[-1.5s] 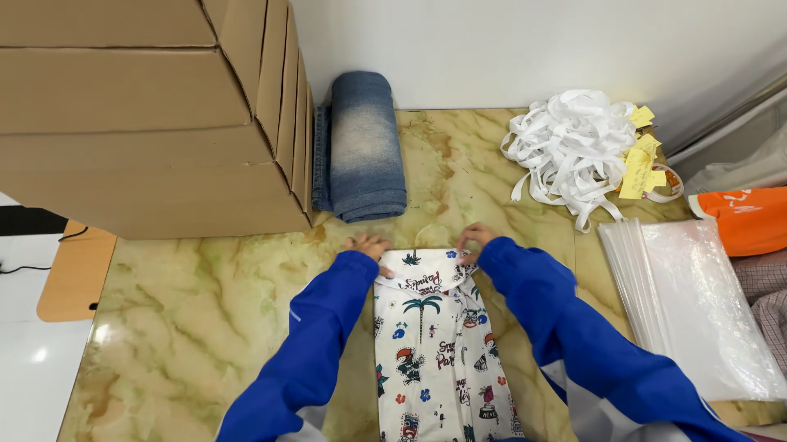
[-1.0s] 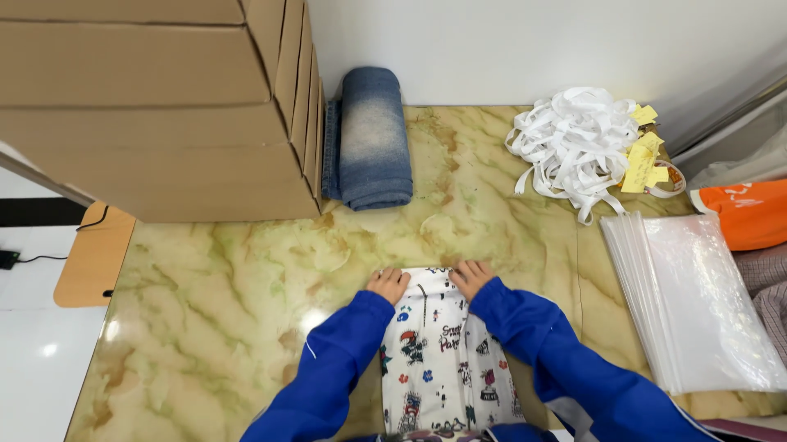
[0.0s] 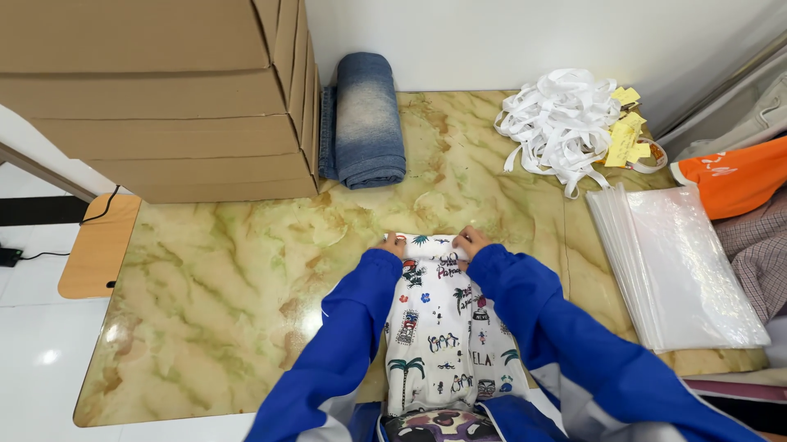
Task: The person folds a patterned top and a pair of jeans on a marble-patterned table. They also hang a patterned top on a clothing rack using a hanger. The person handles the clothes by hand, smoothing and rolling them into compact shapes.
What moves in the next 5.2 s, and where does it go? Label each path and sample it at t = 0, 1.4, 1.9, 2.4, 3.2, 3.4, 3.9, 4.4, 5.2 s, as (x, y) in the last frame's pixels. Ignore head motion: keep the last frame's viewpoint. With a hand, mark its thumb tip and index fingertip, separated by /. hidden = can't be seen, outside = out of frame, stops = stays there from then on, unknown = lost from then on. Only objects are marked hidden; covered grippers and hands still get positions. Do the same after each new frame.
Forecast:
white patterned top: (443, 322) (453, 325) (457, 324) (457, 316) (458, 319) (450, 314) (446, 303) (452, 288) (473, 173)
left hand: (411, 239)/(400, 242) (415, 271)/(409, 269) (403, 265)/(409, 251) (437, 282)/(429, 257) (431, 287)/(435, 267) (423, 289)/(431, 266) (433, 305)/(425, 286) (438, 261)/(438, 260) (442, 252)/(437, 233)
right hand: (457, 260)/(456, 245) (477, 272)/(468, 250) (482, 279)/(476, 246) (483, 276)/(478, 261) (470, 298)/(469, 271) (471, 302)/(469, 282) (467, 307)/(472, 282) (467, 326)/(486, 304) (461, 229)/(472, 206)

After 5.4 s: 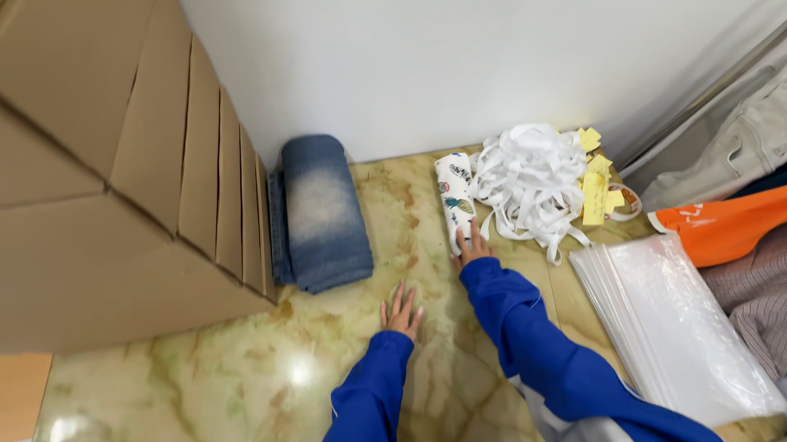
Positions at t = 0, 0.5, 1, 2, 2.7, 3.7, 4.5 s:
left hand: (422, 309)/(415, 287) (400, 275)/(393, 270) (483, 289)/(490, 284) outside outside outside outside
right hand: (451, 257)/(458, 227) (460, 268)/(469, 243) (694, 391)/(703, 383) outside outside outside outside

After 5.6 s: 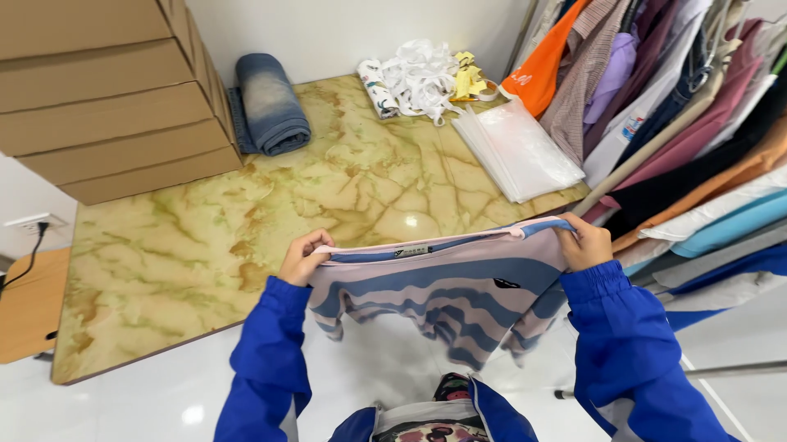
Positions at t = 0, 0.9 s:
pink and blue striped top: (437, 289) (405, 285)
left hand: (330, 254)/(335, 247) (305, 267)/(306, 263)
right hand: (554, 218)/(552, 221) (512, 214)/(510, 218)

